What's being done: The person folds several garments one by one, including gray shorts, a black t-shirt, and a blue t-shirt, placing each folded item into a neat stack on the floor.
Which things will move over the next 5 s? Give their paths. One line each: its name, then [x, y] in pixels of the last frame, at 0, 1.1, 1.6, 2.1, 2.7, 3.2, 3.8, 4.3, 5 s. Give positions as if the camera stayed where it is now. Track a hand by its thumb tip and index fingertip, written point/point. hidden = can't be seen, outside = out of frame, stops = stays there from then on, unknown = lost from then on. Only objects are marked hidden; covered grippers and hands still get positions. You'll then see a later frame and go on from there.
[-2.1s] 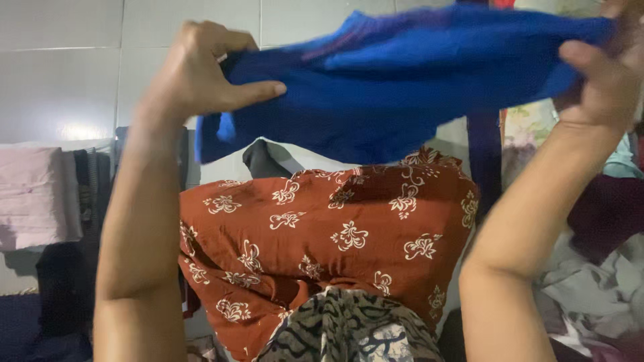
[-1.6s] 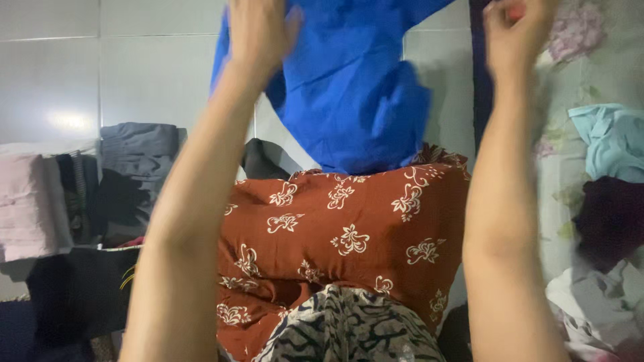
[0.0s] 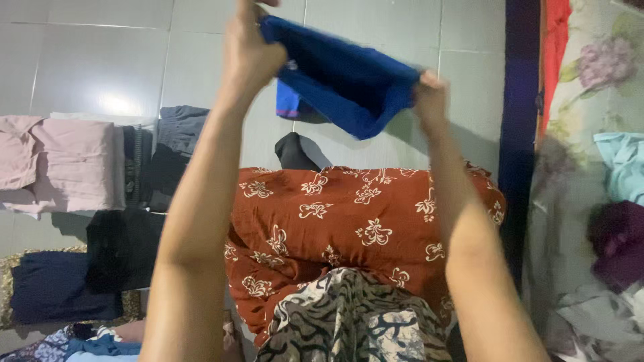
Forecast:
blue printed t-shirt: [342, 80] [353, 9] [362, 16] [353, 29] [387, 74] [350, 107] [349, 127] [351, 136] [360, 148]
left hand: [272, 44]/[273, 8] outside outside outside [416, 173]/[424, 153] [307, 168]/[303, 156] [280, 166]/[274, 159] [280, 180]/[279, 170] [276, 140]/[274, 134]
right hand: [422, 75]/[413, 72] outside unknown

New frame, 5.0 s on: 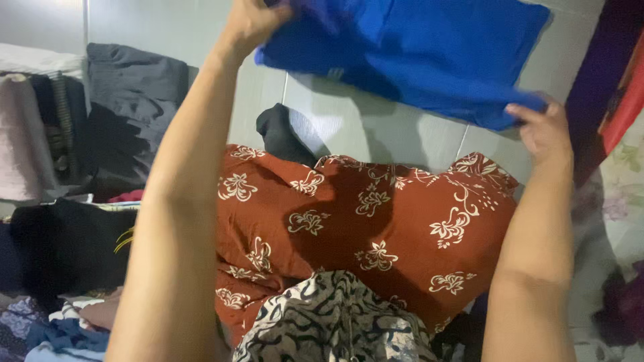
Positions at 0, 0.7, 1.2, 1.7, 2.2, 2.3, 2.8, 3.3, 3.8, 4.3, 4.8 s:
blue printed t-shirt: [408, 55] [408, 52] [415, 58] [399, 67] [391, 81] [387, 82] [373, 90] [369, 88] [374, 84] [381, 85] [381, 85]
left hand: [287, 23]/[284, 10] [275, 39]/[266, 34] [303, 70]/[298, 49] [292, 27]/[287, 20] unknown
right hand: [499, 115]/[505, 101] [500, 107]/[519, 90] [489, 109]/[511, 88] [476, 98]/[487, 95] [502, 78]/[515, 37] [505, 76]/[519, 35] [511, 134]/[513, 130] [381, 63]/[386, 54] [342, 120]/[336, 126] [334, 99]/[334, 92] [346, 94]/[345, 88]

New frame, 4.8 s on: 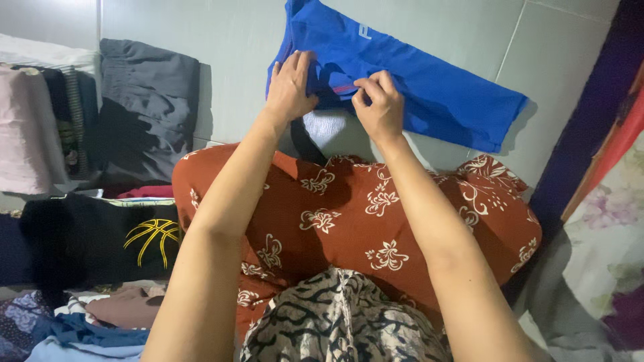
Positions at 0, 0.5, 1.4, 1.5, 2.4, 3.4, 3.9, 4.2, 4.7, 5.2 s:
blue printed t-shirt: [394, 80] [395, 80] [391, 80] [393, 81] [388, 82] [401, 121] [363, 99] [356, 99] [361, 90] [387, 84]
left hand: [315, 100]/[312, 55] [289, 79]/[297, 58] outside [306, 5]/outside [348, 69]/[332, 29] [424, 127]/[424, 91] [390, 146]/[395, 144] [385, 139]/[390, 141] [379, 139]/[381, 146] [352, 80]/[351, 70]
right hand: [359, 89]/[358, 83] [351, 109]/[357, 108] [462, 86]/[482, 71] [463, 86]/[484, 70] [477, 94]/[516, 81] [493, 136]/[510, 111] [335, 99]/[346, 57] [399, 109]/[421, 84] [427, 109]/[458, 106] [398, 99]/[397, 75]

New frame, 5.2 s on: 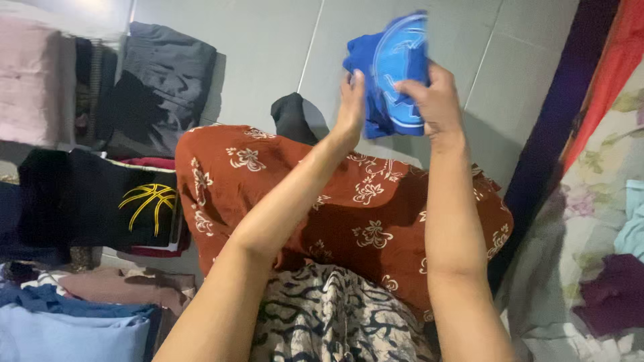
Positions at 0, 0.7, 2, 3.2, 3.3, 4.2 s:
blue printed t-shirt: [387, 78] [170, 110] [88, 174] [125, 147] [131, 139] [180, 130]
left hand: [356, 73]/[353, 70] [96, 94]/[120, 73] [19, 197]/[14, 174] [131, 108]/[93, 95] [137, 93]/[95, 78] [582, 137]/[590, 112]
right hand: [398, 87]/[398, 68] [252, 149]/[212, 125] [182, 155]/[174, 160] [215, 141]/[217, 132] [237, 130]/[233, 114] [556, 117]/[560, 118]

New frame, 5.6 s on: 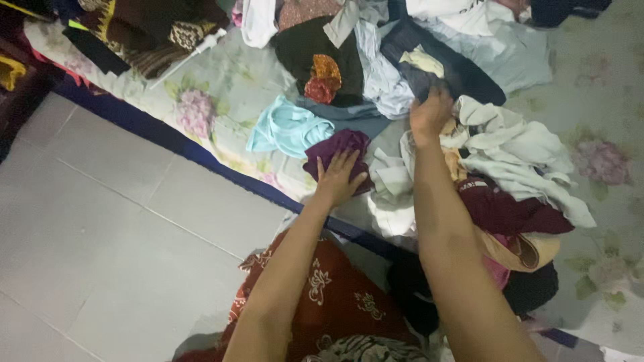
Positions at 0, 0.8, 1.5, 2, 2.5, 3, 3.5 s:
dark gray shorts with pale pockets: [441, 62] [187, 124] outside [67, 283] [103, 273] [132, 269] [62, 297]
left hand: [366, 176]/[356, 150] [177, 149]/[189, 114] [104, 242]/[46, 202] [117, 249]/[100, 255] [174, 264]/[159, 255] [172, 259]/[191, 259] [72, 259]/[89, 246]
right hand: [419, 100]/[433, 87] [299, 78]/[298, 77] [108, 276]/[99, 229] [144, 227]/[136, 215] [158, 259]/[153, 254] [163, 266]/[153, 258] [165, 275]/[140, 268]

